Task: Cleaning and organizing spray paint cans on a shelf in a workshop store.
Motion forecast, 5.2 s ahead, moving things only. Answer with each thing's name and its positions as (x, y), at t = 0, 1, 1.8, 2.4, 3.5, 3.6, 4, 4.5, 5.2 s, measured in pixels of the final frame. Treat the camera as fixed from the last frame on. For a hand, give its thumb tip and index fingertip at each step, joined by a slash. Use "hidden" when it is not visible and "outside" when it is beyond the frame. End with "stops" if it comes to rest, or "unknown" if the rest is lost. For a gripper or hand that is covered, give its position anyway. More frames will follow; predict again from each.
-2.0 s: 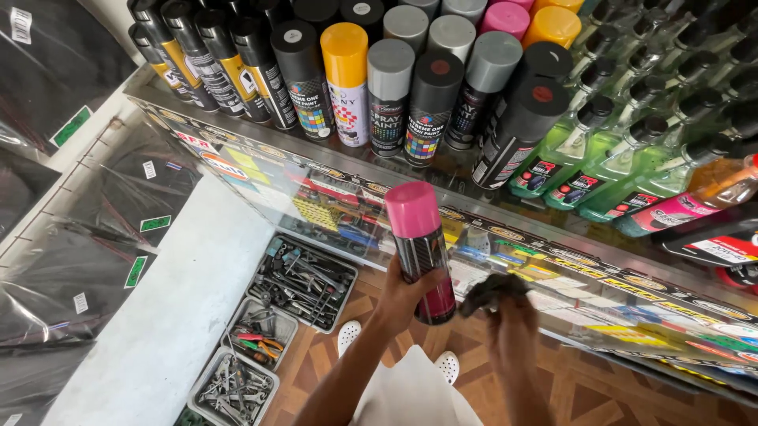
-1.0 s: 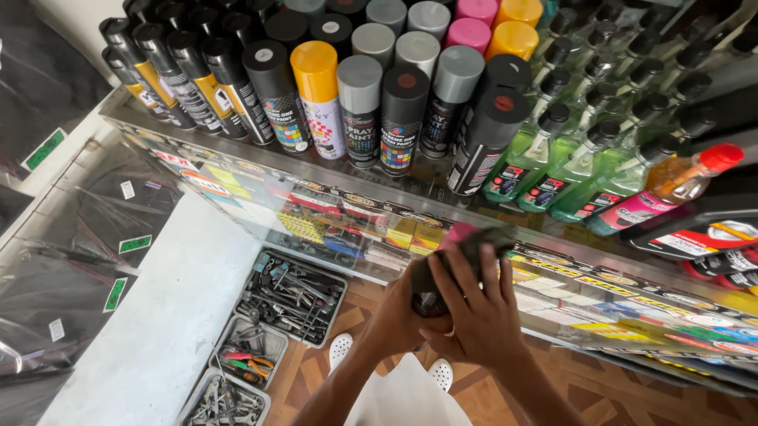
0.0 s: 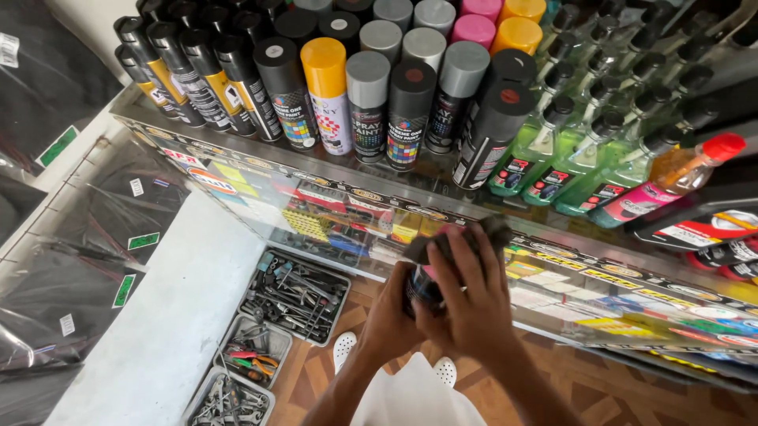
pink-capped spray can: (431, 275) (433, 288) (463, 243) (420, 246) (438, 166) (450, 147) (450, 130) (459, 111) (445, 103)
dark wiping cloth: (462, 243) (469, 257) (465, 309) (455, 295) (486, 143) (491, 120) (477, 106) (475, 76) (472, 71)
left hand: (431, 312)/(423, 264) (440, 314)/(443, 276) (481, 288)/(458, 229) (440, 279)/(424, 229) (438, 225)/(465, 157) (446, 211)/(468, 142) (452, 177)/(433, 119) (449, 127)/(445, 70) (445, 121)/(439, 63)
right hand: (418, 298)/(429, 248) (449, 295)/(462, 260) (438, 309)/(454, 279) (465, 295)/(459, 274) (484, 192)/(459, 134) (492, 174)/(471, 120) (477, 146)/(462, 98) (477, 121)/(484, 82) (461, 109)/(484, 80)

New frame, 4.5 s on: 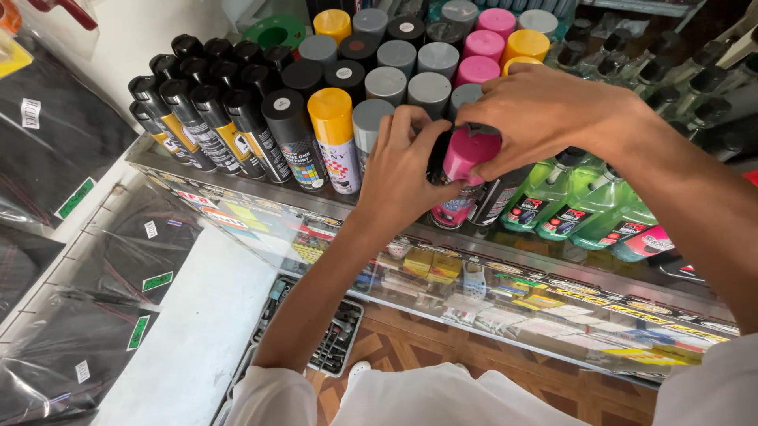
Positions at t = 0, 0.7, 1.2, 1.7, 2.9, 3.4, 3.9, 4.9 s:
grey-capped black spray paint can: (464, 101) (464, 101) (464, 101) (464, 101) hidden hidden (488, 82) (420, 294)
dark wiping cloth: (478, 129) (475, 124) (473, 121) (517, 80) hidden hidden (570, 70) (442, 354)
left hand: (455, 181)/(447, 127) (450, 170)/(441, 114) (449, 167)/(445, 117) (456, 172)/(453, 111) (464, 189)/(476, 146) (466, 150)/(399, 83) (533, 165)/(482, 95) (418, 323)/(428, 290)
right hand: (484, 174)/(489, 134) (467, 161)/(489, 130) (474, 158)/(478, 121) (509, 101)/(472, 52) unknown

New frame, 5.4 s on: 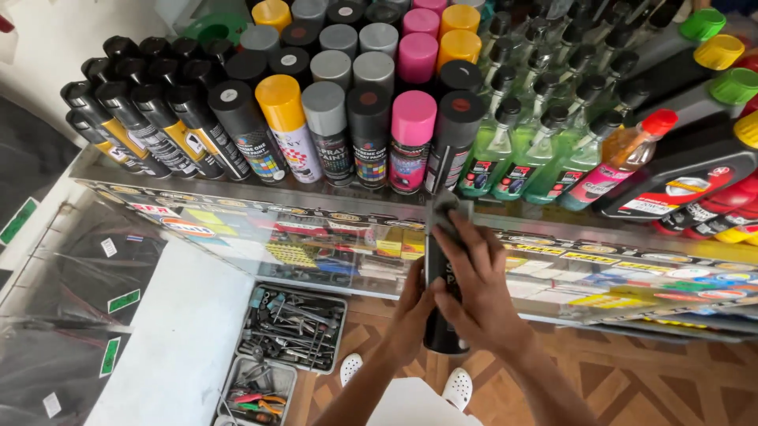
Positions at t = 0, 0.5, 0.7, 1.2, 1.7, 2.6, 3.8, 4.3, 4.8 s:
grey-capped black spray paint can: (447, 277) (497, 280) (480, 268) (479, 253) (444, 272) (436, 287) (433, 282) (442, 265) (423, 266)
dark wiping cloth: (447, 217) (497, 221) (466, 311) (460, 309) (450, 253) (463, 241) (468, 289) (461, 298) (447, 309)
left hand: (433, 282)/(436, 255) (460, 293)/(461, 257) (433, 298)/(454, 251) (428, 284)/(453, 239) (423, 278)/(422, 248) (420, 280)/(424, 263) (424, 294)/(429, 267) (442, 283)/(437, 248) (429, 276)/(420, 248)
right hand: (441, 298)/(440, 235) (486, 330)/(484, 251) (492, 395)/(474, 330) (491, 392)/(473, 324) (438, 355)/(436, 278) (429, 362)/(441, 264) (443, 381)/(452, 309) (443, 386)/(450, 315) (428, 398)/(434, 326)

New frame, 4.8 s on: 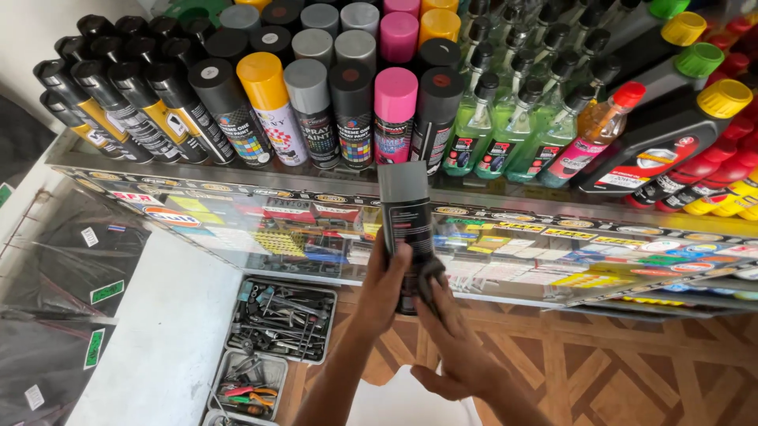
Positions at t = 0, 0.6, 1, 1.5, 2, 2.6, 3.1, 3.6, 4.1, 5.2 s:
grey-capped black spray paint can: (407, 238) (403, 236) (412, 235) (419, 235) (418, 234) (414, 232) (410, 243) (404, 250) (416, 254) (382, 237)
dark wiping cloth: (431, 279) (438, 256) (428, 255) (421, 254) (421, 218) (415, 230) (430, 221) (421, 226) (439, 210) (419, 311)
left hand: (413, 247)/(405, 223) (406, 251)/(394, 214) (406, 255)/(407, 226) (403, 249)/(406, 224) (400, 236)/(411, 224) (401, 238)/(406, 224) (408, 246)/(411, 231) (395, 249)/(407, 237) (410, 242)/(410, 233) (406, 247)/(380, 231)
right hand: (413, 363)/(418, 295) (413, 345)/(426, 269) (419, 334)/(417, 271) (420, 335)/(412, 278) (409, 312)/(406, 237) (407, 321)/(403, 255) (414, 310)/(415, 240) (405, 313)/(405, 247) (411, 297)/(423, 223) (451, 344)/(412, 279)

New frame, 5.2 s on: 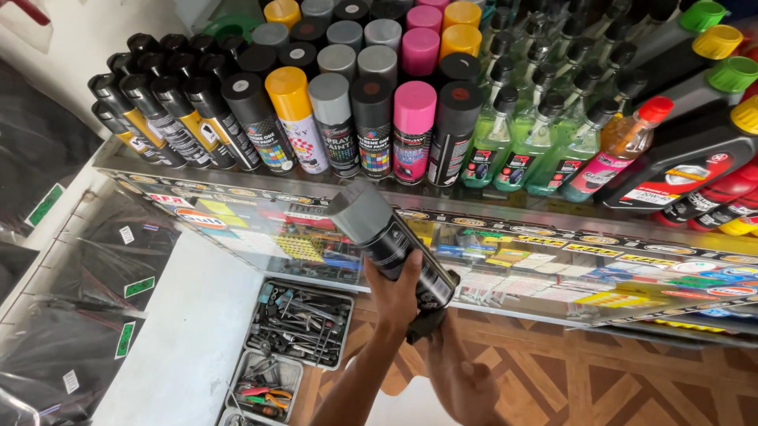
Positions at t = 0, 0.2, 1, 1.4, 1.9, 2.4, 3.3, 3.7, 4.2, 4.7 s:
grey-capped black spray paint can: (393, 246) (403, 244) (418, 257) (447, 270) (465, 304) (458, 284) (435, 293) (390, 240) (419, 238) (441, 208)
dark wiping cloth: (426, 322) (442, 321) (503, 315) (509, 278) (457, 236) (474, 249) (429, 221) (419, 225) hidden hidden
left hand: (416, 258)/(391, 241) (428, 259)/(404, 239) (423, 257)/(426, 245) (470, 295)/(451, 250) (472, 326)/(447, 264) (458, 334)/(454, 273) (443, 321)/(446, 274) (393, 252)/(389, 214) (400, 266)/(399, 193) (451, 229)/(428, 166)
right hand: (456, 357)/(421, 290) (473, 362)/(442, 288) (442, 370)/(448, 308) (512, 357)/(522, 265) (506, 271)/(476, 220) (449, 307)/(444, 256) (452, 264)/(459, 219) (381, 319)/(416, 252) (427, 301)/(419, 255) (460, 258)/(443, 240)

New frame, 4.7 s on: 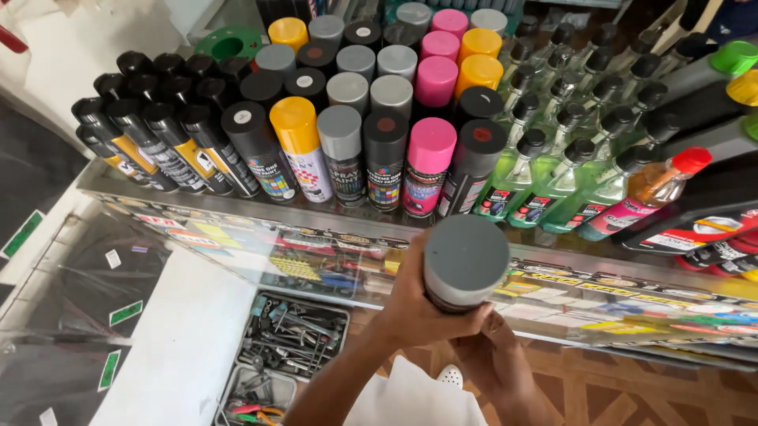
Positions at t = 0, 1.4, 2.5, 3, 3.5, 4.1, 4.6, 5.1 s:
grey-capped black spray paint can: (463, 270) (434, 109) (443, 20) (446, 21) (442, 41) (429, 87) (424, 103) (424, 108)
dark wiping cloth: hidden (490, 230) hidden hidden hidden (438, 67) (447, 51) (456, 36)
left hand: (483, 309)/(456, 235) (475, 138)/(420, 69) (471, 16)/outside (463, 57)/outside (449, 83)/(441, 13) (428, 89)/(419, 38) (420, 96)/(414, 56) (409, 76)/(417, 43)
right hand: (482, 319)/(460, 295) (504, 204)/(494, 169) unknown

